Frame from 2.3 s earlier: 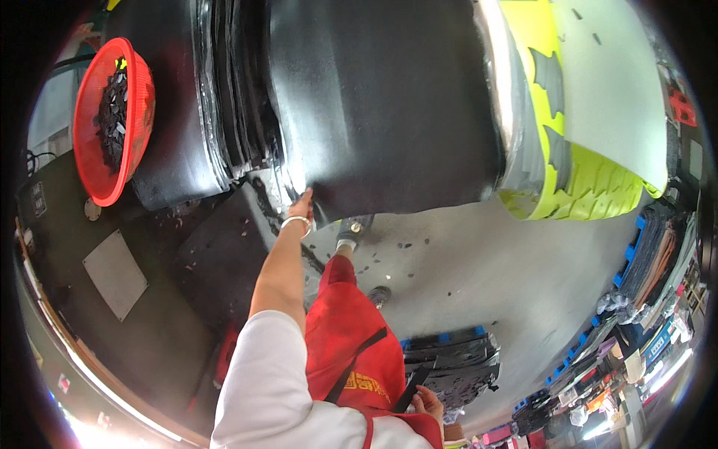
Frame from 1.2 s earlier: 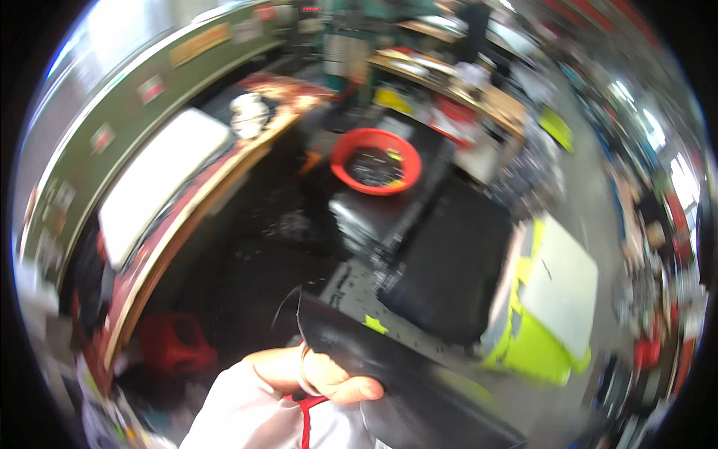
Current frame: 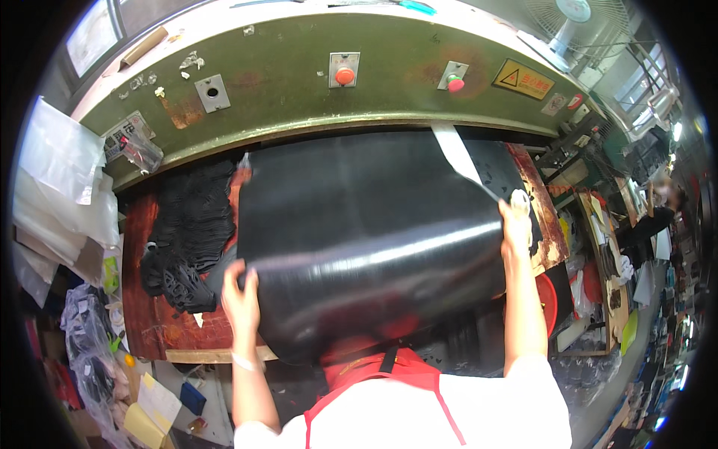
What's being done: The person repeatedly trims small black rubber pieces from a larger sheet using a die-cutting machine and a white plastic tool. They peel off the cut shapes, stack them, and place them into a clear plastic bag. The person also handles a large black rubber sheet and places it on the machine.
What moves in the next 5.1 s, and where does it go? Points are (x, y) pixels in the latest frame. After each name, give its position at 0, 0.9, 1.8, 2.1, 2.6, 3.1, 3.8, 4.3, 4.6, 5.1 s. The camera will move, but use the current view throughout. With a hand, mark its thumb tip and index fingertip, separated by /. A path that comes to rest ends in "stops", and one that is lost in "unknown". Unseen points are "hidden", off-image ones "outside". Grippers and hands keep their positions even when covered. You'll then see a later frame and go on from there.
large black rubber sheet: (370, 241) (403, 193) (366, 191) (348, 183) (352, 178) (355, 120) (355, 120) (355, 120) (355, 120) (353, 167)
white sole-shaped cutting die: (521, 213) (515, 226) (520, 229) (416, 188) (311, 194) (306, 159) (306, 159) (306, 159) (304, 172) (304, 184)
red-brown sliding press table with cutting board: (202, 331) (202, 331) (202, 331) (202, 331) (202, 331) (340, 235) (341, 186) (329, 267) stops
left hand: (253, 270)/(240, 259) (335, 186)/(329, 162) (278, 244)/(269, 226) (305, 260)/(291, 241) (300, 256)/(290, 233) (286, 216)/(285, 204) (298, 207)/(296, 207) (314, 182)/(304, 186) (327, 189)/(318, 191) (290, 245)/(280, 225)
right hand: (498, 201)/(498, 200) (496, 263)/(523, 236) (531, 243)/(520, 235) (433, 253)/(440, 212) (318, 250)/(327, 207) (435, 126)/(459, 114) (417, 176)/(427, 171) (411, 179)/(409, 181) (373, 188)/(374, 183) (307, 241)/(312, 188)

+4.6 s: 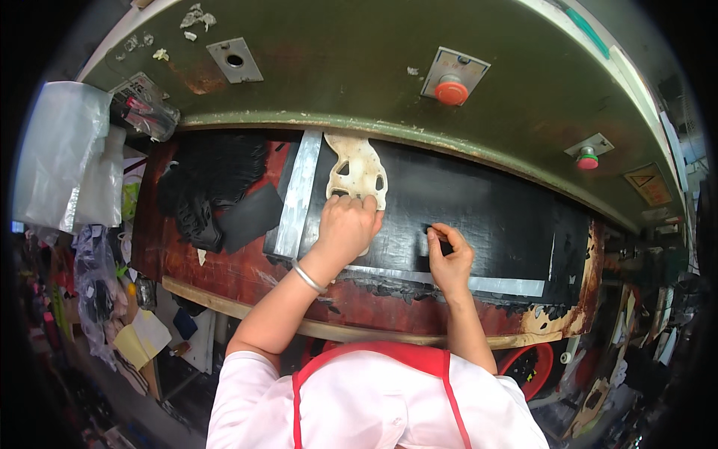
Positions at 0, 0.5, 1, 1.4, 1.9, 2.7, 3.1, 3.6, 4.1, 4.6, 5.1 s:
large black rubber sheet: (438, 208) (422, 234) (405, 238) (431, 217) (450, 166) (450, 166) (450, 166) (414, 243) (430, 235) (495, 146) (495, 146)
white sole-shaped cutting die: (356, 177) (349, 203) (427, 232) (410, 194) (423, 155) (423, 155) (413, 184) (439, 243) (455, 221) (454, 176) (454, 176)
red-brown sliding press table with cutting board: (376, 309) (376, 309) (376, 309) (359, 310) (392, 252) (402, 228) (389, 299) (372, 336) (372, 336) (403, 265) (412, 227)
left hand: (376, 213)/(364, 212) (311, 263)/(306, 238) (319, 283)/(314, 255) (315, 242)/(311, 214) (320, 219)/(319, 200) (333, 230)/(333, 231) (348, 243)/(348, 233) (337, 294)/(340, 273) (336, 270)/(342, 250) (345, 242)/(349, 225) (355, 220)/(355, 214)
right hand: (431, 233)/(435, 226) (333, 266)/(356, 215) (416, 292)/(460, 246) (396, 244)/(427, 202) (566, 162)/(597, 173) (463, 259)/(463, 257) (409, 227)/(446, 178) (436, 303)/(475, 248) (429, 273)/(476, 232) (565, 161)/(597, 172) (528, 186)/(561, 189)

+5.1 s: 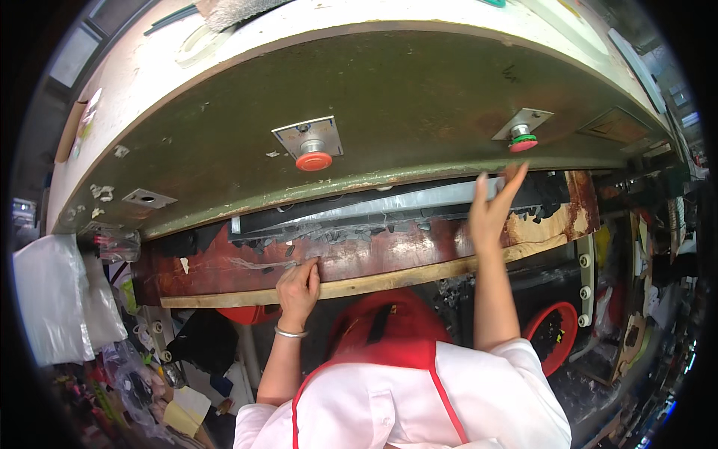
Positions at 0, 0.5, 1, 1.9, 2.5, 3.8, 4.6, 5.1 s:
large black rubber sheet: (359, 200) (359, 200) (374, 296) (368, 302) (377, 254) (389, 205) (379, 281) (395, 296)
white sole-shaped cutting die: (388, 203) (388, 203) (396, 242) (471, 273) (438, 214) (424, 191) (534, 291) (550, 312)
red-brown sliding press table with cutting board: (370, 258) (387, 295) (405, 354) (405, 354) (382, 336) (463, 269) (407, 405) (407, 405)
left hand: (316, 270)/(314, 264) (333, 314)/(327, 317) (421, 286)/(411, 281) (340, 336)/(337, 313) (323, 292)/(324, 274) (318, 298)/(307, 295) (357, 350)/(362, 327) (401, 362)/(421, 351)
right hand: (474, 181)/(516, 168) (441, 274)/(439, 272) (443, 278)/(456, 254) (455, 329)/(495, 281) (423, 250)/(464, 204) (423, 266)/(427, 260) (520, 335)/(544, 301) (523, 331)/(555, 327)

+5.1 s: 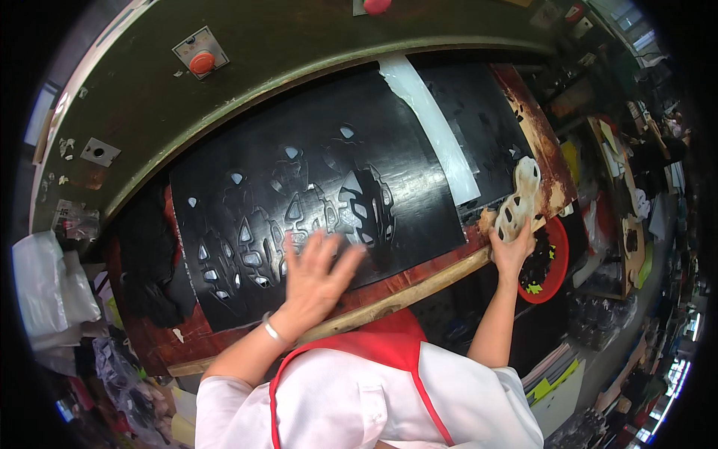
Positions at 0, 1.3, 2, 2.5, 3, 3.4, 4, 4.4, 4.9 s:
large black rubber sheet: (314, 191) (311, 177) (317, 201) (321, 189) (318, 195) (312, 205) (303, 202) (312, 192) (321, 193)
bunch of cut black rubber shapes: hidden (370, 185) (273, 162) (289, 179) (90, 135) (197, 218) (290, 226) (289, 224) (168, 169)
left hand: (348, 273)/(361, 249) (356, 182)/(369, 190) (290, 192)/(296, 175) (228, 147)/(247, 151) unknown
right hand: (496, 230)/(531, 216) (363, 202)/(376, 206) (374, 294)/(369, 296) (365, 261)/(356, 256) (385, 258)/(374, 249) (356, 293)/(349, 286) (362, 297)/(334, 277) (321, 275)/(313, 267) (345, 249)/(339, 260)

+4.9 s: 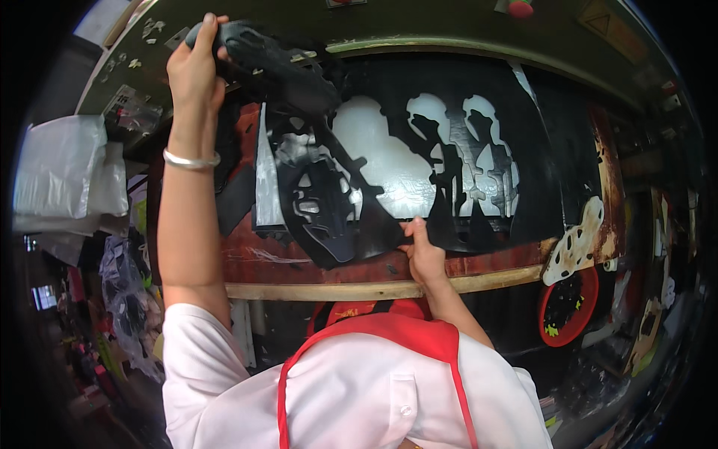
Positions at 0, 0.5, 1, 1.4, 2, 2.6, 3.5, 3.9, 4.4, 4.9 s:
large black rubber sheet: (415, 157) (425, 161) (404, 161) (409, 153) (399, 137) (384, 146) (347, 151) stops
bunch of cut black rubber shapes: (275, 73) (190, 46) (336, 193) (328, 175) (293, 167) (72, 210) (142, 225) (192, 204) (202, 208) (170, 241)
left hand: (207, 23)/(222, 25) (127, 27)/(137, 23) (370, 268)/(373, 244) (342, 215)/(350, 213) (239, 151)/(250, 150) (33, 182)/(47, 173) (117, 183)/(107, 177) (223, 226)/(218, 207) (186, 182)/(185, 171) (106, 231)/(99, 237)
right hand: (416, 221)/(405, 229) (438, 234)/(426, 234) (395, 280)/(382, 256) (367, 245)/(358, 236) (368, 240)/(358, 254) (418, 231)/(403, 231) (254, 269)/(257, 255) (238, 221)/(245, 209) (226, 219)/(231, 203) (232, 196)/(236, 183)

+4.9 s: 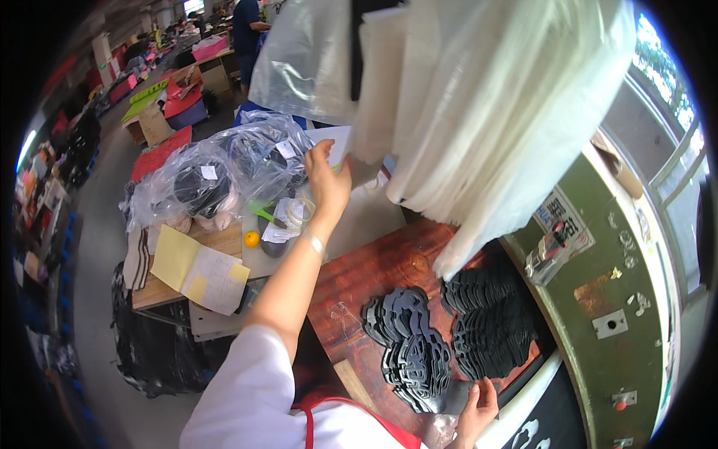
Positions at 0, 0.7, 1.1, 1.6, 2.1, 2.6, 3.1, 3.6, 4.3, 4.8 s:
clear plastic bag: hidden (358, 209) (209, 248) (225, 264) (185, 263) (183, 275) (175, 265) (176, 238) (204, 262) (215, 259)
left hand: (347, 161)/(335, 148) (268, 343)/(266, 339) (178, 276)/(179, 273) (199, 270)/(203, 274) (200, 266)/(200, 272) (140, 267)/(142, 273) (161, 285)/(155, 276) (138, 278)/(130, 272) (161, 300)/(159, 283) (198, 290)/(194, 275)
right hand: (474, 387)/(481, 379) (342, 270)/(352, 261) (224, 255)/(233, 245) (244, 246)/(255, 250) (191, 267)/(198, 266) (254, 256)/(258, 261) (205, 269)/(196, 260) (246, 230)/(243, 213) (261, 252)/(254, 232) (215, 312)/(202, 297)

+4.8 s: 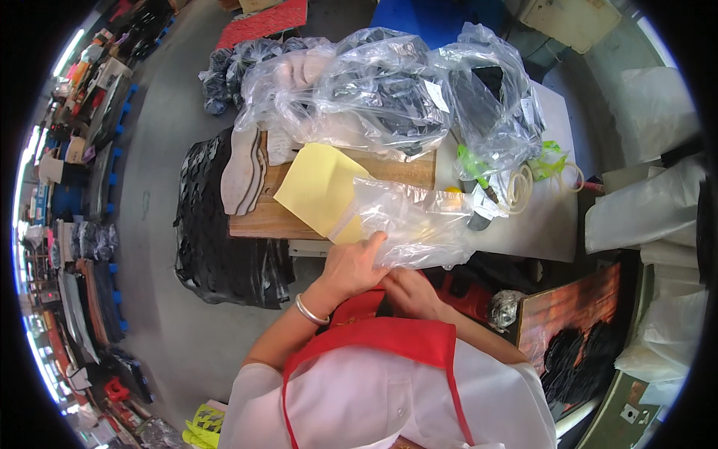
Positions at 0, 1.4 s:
clear plastic bag: (415, 224) (366, 215)
left hand: (384, 266)/(380, 240) (321, 206)/(333, 187)
right hand: (391, 289)/(384, 271) (397, 213)/(410, 213)

